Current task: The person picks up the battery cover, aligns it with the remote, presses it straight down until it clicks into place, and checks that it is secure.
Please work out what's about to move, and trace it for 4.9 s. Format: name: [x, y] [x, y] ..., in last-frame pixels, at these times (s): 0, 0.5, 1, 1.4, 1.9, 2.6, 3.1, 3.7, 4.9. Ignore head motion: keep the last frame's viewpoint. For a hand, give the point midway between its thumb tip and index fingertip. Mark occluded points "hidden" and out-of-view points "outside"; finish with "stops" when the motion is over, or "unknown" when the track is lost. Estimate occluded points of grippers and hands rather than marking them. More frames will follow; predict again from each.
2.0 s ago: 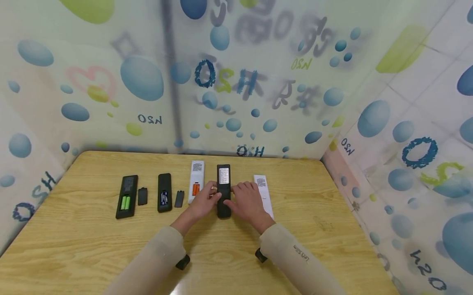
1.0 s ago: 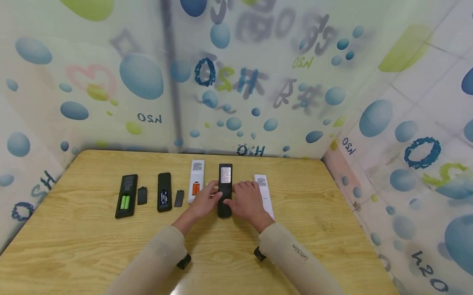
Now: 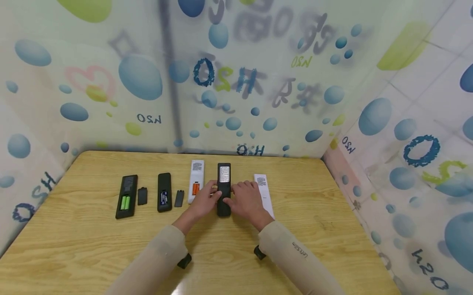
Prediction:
black remote with white label: [224, 190] [225, 190] [235, 191] [243, 192] [247, 194] [246, 196] [246, 197] [239, 196] [239, 196]
left hand: [217, 187] [218, 188] [227, 190] [234, 190] [238, 193] [237, 193] [235, 193] [231, 191] [198, 181]
right hand: [224, 196] [227, 194] [245, 190] [254, 190] [258, 191] [259, 192] [257, 194] [253, 194] [227, 193]

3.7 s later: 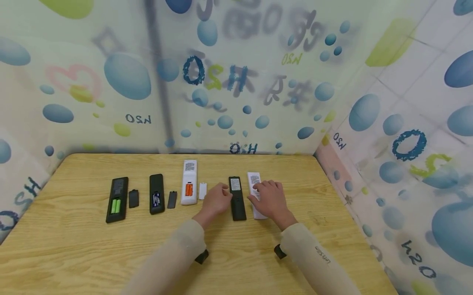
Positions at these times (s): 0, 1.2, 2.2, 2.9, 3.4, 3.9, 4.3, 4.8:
white battery cover: [202, 191] [202, 191] [202, 191] [202, 191] [201, 189] [207, 188] [210, 191] [213, 191]
left hand: [225, 190] [191, 181] [178, 181] [181, 182] [184, 184] [184, 179] [183, 175] [185, 174]
right hand: [247, 193] [220, 193] [203, 190] [200, 189] [196, 189] [202, 188] [206, 186] [208, 184]

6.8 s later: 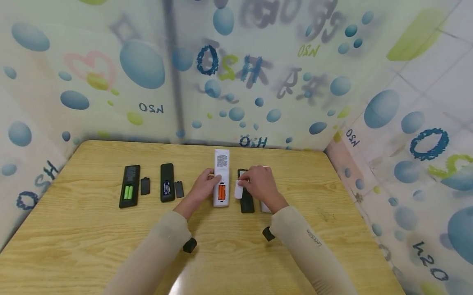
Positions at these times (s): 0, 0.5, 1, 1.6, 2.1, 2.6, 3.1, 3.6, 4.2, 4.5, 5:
white battery cover: [239, 189] [233, 190] [223, 191] stops
right hand: [235, 182] [228, 183] [218, 184] [216, 186] [216, 187] [216, 187] [217, 186] [218, 184] [226, 178] [224, 181] [222, 180]

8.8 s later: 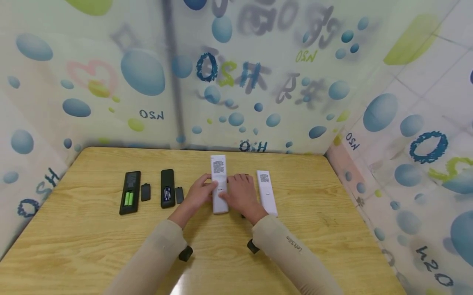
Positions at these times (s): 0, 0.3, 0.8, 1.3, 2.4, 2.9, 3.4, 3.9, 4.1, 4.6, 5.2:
white remote with orange batteries: [220, 184] [220, 185] [223, 187] [229, 189] [228, 194] stops
white battery cover: [220, 200] [220, 201] [223, 202] [230, 203] [229, 206] [227, 206] [227, 207] hidden hidden hidden hidden
left hand: [213, 179] [213, 180] [215, 181] [222, 183] [221, 187] [218, 188] [205, 181] [176, 178] [167, 178] [155, 180] [158, 182]
right hand: [220, 187] [220, 187] [230, 184] [239, 185] [241, 190] [239, 191] [226, 191] [206, 193] [199, 194] [183, 195] [176, 193]

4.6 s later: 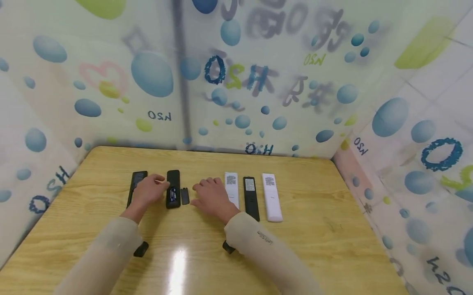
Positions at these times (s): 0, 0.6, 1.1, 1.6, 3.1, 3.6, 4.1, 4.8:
rounded black remote: [173, 189] [173, 189] [174, 189] [174, 189] [190, 182] [208, 186] [212, 189] [213, 189]
narrow black battery cover: [185, 196] [185, 196] [185, 196] [185, 197] [204, 194] [224, 194] [225, 196] [213, 199]
left hand: [162, 181] [164, 182] [167, 182] [168, 183] [184, 171] [201, 176] [207, 179] [208, 178]
right hand: [188, 196] [182, 194] [180, 194] [182, 197] [199, 187] [218, 188] [219, 190] [208, 192]

